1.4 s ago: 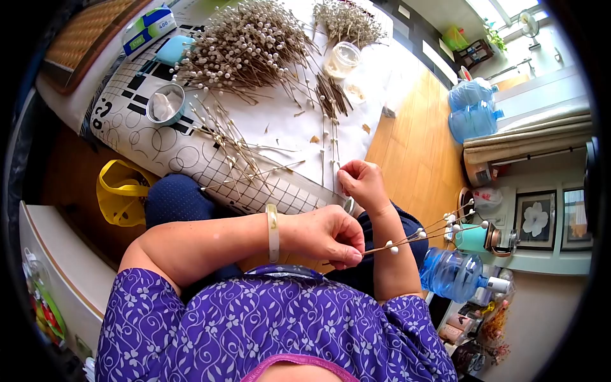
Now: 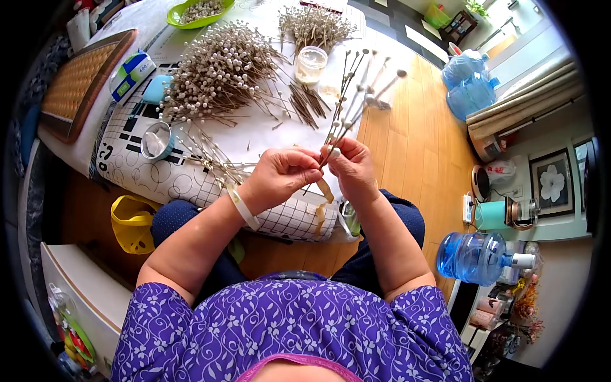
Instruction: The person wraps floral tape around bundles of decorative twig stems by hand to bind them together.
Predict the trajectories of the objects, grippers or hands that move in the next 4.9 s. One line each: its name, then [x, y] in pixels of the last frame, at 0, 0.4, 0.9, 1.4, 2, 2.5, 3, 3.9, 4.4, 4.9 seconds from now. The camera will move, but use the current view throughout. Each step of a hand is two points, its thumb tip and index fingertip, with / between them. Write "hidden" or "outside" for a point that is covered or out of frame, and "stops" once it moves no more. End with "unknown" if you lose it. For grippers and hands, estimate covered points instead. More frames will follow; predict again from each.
bundle of twig stems with white buds: [351, 119] [358, 132] [365, 132] [362, 127] [329, 135] [322, 126] [360, 161] [372, 169] [369, 174] [332, 124]
strip of tan floral tape: [324, 196] [319, 196] [321, 197] [320, 196] [304, 199] [307, 200] [318, 217] [323, 218] [320, 221] [304, 201]
single thin twig with white buds: [342, 95] [322, 92] [330, 88] [354, 94] [295, 142] [283, 139] [344, 127] [319, 139] [325, 121] [283, 120]
left hand: [316, 175]/[319, 171] [313, 172]/[314, 166] [312, 170]/[315, 163] [312, 171]/[313, 167] [301, 172]/[302, 174] [295, 168]/[294, 167] [318, 197]/[319, 196] [325, 199]/[325, 198] [319, 203]/[321, 202] [289, 176]/[291, 172]
right hand: [329, 150]/[327, 150] [318, 148]/[317, 150] [316, 146]/[318, 149] [327, 137]/[320, 142] [329, 142]/[329, 150] [326, 153]/[329, 157] [321, 167]/[321, 169] [322, 166]/[321, 173] [317, 174]/[316, 176] [304, 149]/[317, 153]

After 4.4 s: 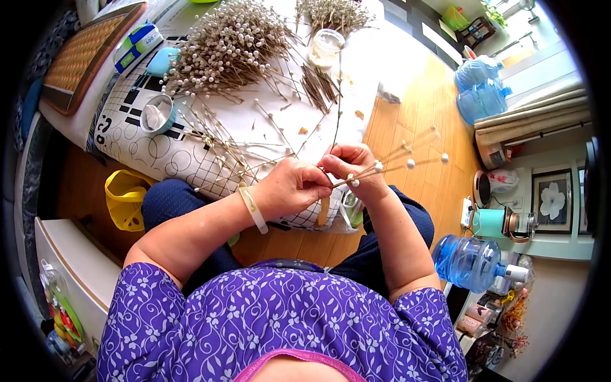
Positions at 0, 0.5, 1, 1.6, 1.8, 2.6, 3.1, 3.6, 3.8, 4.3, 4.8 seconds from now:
bundle of twig stems with white buds: [380, 166] [348, 109] [347, 112] [375, 130] [376, 139] [381, 145] [381, 151] [373, 144] [354, 101] [347, 103] [349, 97]
strip of tan floral tape: [324, 210] [310, 188] [304, 190] [321, 192] [321, 193] [322, 192] [322, 193] [321, 198] [321, 190] [329, 176] [325, 185]
single thin twig with white buds: [339, 105] [293, 101] [297, 114] [351, 85] [347, 91] [364, 90] [353, 93] [355, 96] [357, 91] [365, 93] [367, 92]
single thin twig with white buds: [313, 131] [323, 134] [333, 136] [338, 96] [335, 100] [351, 80] [335, 122] [337, 123] hidden hidden hidden
left hand: [325, 191]/[327, 190] [296, 159]/[299, 155] [295, 163]/[299, 160] [315, 166]/[319, 164] [317, 165]/[319, 161] [315, 160]/[322, 156] [318, 165]/[322, 161] [318, 175]/[323, 172] [315, 160]/[321, 157] [317, 151]/[320, 154] [314, 153]/[316, 156]
right hand: [325, 160]/[324, 163] [313, 133]/[325, 139] [335, 125]/[336, 129] [337, 118]/[332, 122] [335, 118]/[332, 120] [344, 111]/[338, 117] [339, 113]/[326, 119] [337, 117]/[332, 123] [345, 113]/[341, 116] [346, 115]/[342, 119] [347, 115]/[338, 121]

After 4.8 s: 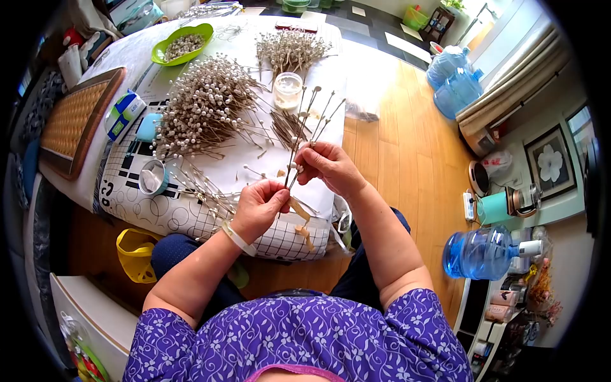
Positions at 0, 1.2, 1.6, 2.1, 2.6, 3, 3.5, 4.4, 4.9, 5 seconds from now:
bundle of twig stems with white buds: [305, 136] [285, 139] [293, 134] [292, 128] [292, 128] [296, 128] [304, 129] [309, 133] [303, 132] [303, 134]
strip of tan floral tape: [302, 218] [279, 201] [285, 199] [284, 198] [287, 201] [289, 205] [293, 206] [293, 206] [286, 208] [286, 209]
single thin twig with white buds: [321, 127] [311, 139] [312, 132] [315, 129] [317, 126] [316, 135] [324, 130] [329, 132] [320, 133] [321, 132]
left hand: [286, 191]/[289, 193] [274, 181]/[276, 184] [276, 179]/[279, 184] [273, 176]/[276, 179] [274, 178]/[275, 180] [275, 180]/[277, 181] [280, 184]/[282, 185] [283, 187]/[284, 187] [278, 184]/[281, 185] [279, 183]/[280, 185]
right hand: [305, 153]/[300, 160] [305, 148]/[303, 149] [302, 146]/[300, 148] [288, 159]/[290, 158] [289, 159]/[287, 165] [308, 142]/[303, 151] [313, 142]/[308, 149] [315, 142]/[312, 144] [302, 154]/[294, 151] [302, 154]/[295, 151]

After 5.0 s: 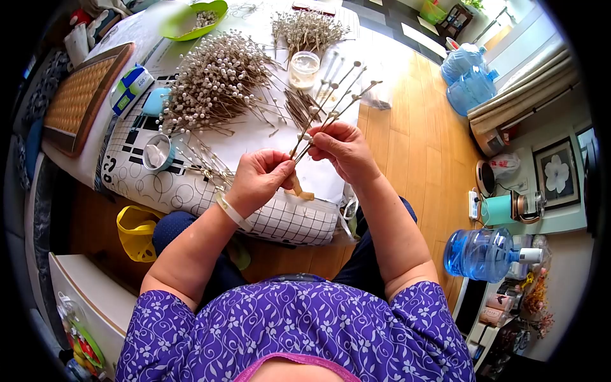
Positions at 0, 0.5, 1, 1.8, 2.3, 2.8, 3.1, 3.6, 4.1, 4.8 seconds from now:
bundle of twig stems with white buds: [322, 113] [316, 116] [314, 113] [316, 111] [310, 110] [292, 101] [270, 82] [256, 73] [247, 70] [242, 69]
strip of tan floral tape: [299, 190] [296, 180] [299, 183] [299, 182] [297, 181] [289, 174] [265, 164] [254, 154] [249, 149] [246, 147]
left hand: [293, 163]/[294, 165] [285, 154]/[287, 155] [289, 159]/[292, 161] [288, 160]/[292, 158] [283, 158]/[287, 153] [266, 145]/[270, 142] [247, 134]/[251, 129] [239, 127]/[242, 124] [233, 121]/[236, 117] [231, 121]/[233, 116]
right hand: [320, 133]/[312, 130] [325, 127]/[321, 131] [305, 137]/[300, 140] [302, 138]/[297, 140] [300, 135]/[295, 140] [304, 133]/[294, 131] [332, 111]/[330, 112] [304, 98]/[307, 99] [312, 50]/[310, 51] [314, 51]/[317, 54]

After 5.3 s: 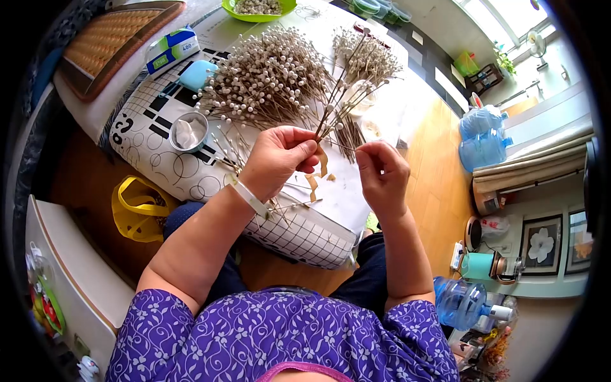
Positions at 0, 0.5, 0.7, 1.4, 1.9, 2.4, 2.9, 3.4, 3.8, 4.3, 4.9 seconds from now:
bundle of twig stems with white buds: [339, 97] [338, 98] [338, 99] [337, 101] [350, 111] [371, 128] [376, 135] [377, 138] [379, 137] [378, 138] [375, 133]
strip of tan floral tape: [320, 170] [320, 170] [320, 169] [320, 171] [324, 176] [334, 191] [332, 196] [331, 194] [334, 197] [331, 194] [334, 191]
left hand: [315, 141]/[318, 138] [315, 141]/[317, 139] [316, 141]/[318, 139] [315, 141]/[317, 138] [321, 151]/[324, 147] [331, 166]/[336, 164] [330, 168]/[336, 168] [329, 170]/[332, 166] [329, 171]/[335, 164] [324, 167]/[331, 162] [335, 161]/[337, 162]
right hand: [361, 154]/[362, 154] [355, 155]/[357, 155] [358, 152]/[360, 154] [369, 152]/[369, 154] [383, 135]/[385, 136] [364, 144]/[356, 147] [354, 151]/[349, 150] [353, 147]/[352, 152] [354, 145]/[353, 149] [352, 145]/[350, 150] [344, 158]/[339, 154]

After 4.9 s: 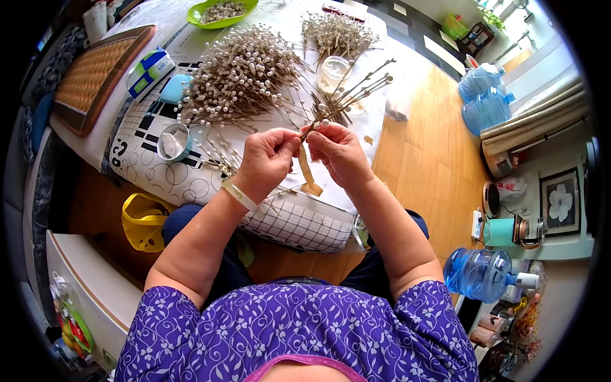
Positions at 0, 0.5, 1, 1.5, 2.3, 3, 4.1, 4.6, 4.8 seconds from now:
bundle of twig stems with white buds: [339, 103] [336, 101] [314, 88] [311, 83] [318, 92] [321, 95] [315, 94] [326, 93] [328, 94]
strip of tan floral tape: [306, 170] [305, 175] [307, 174] [310, 149] [317, 160] [310, 161] [315, 165] [313, 164] [309, 165]
left hand: [301, 140]/[304, 141] [302, 143]/[307, 143] [285, 132]/[290, 130] [279, 122]/[285, 121] [295, 136]/[298, 133] [293, 137]/[295, 139] [288, 132]/[290, 135] [287, 134]/[287, 134] [288, 134]/[289, 130]
right hand: [312, 135]/[307, 133] [308, 135]/[308, 137] [292, 143]/[290, 142] [304, 142]/[302, 143] [302, 127]/[297, 129] [298, 130]/[292, 130] [301, 131]/[297, 132] stops

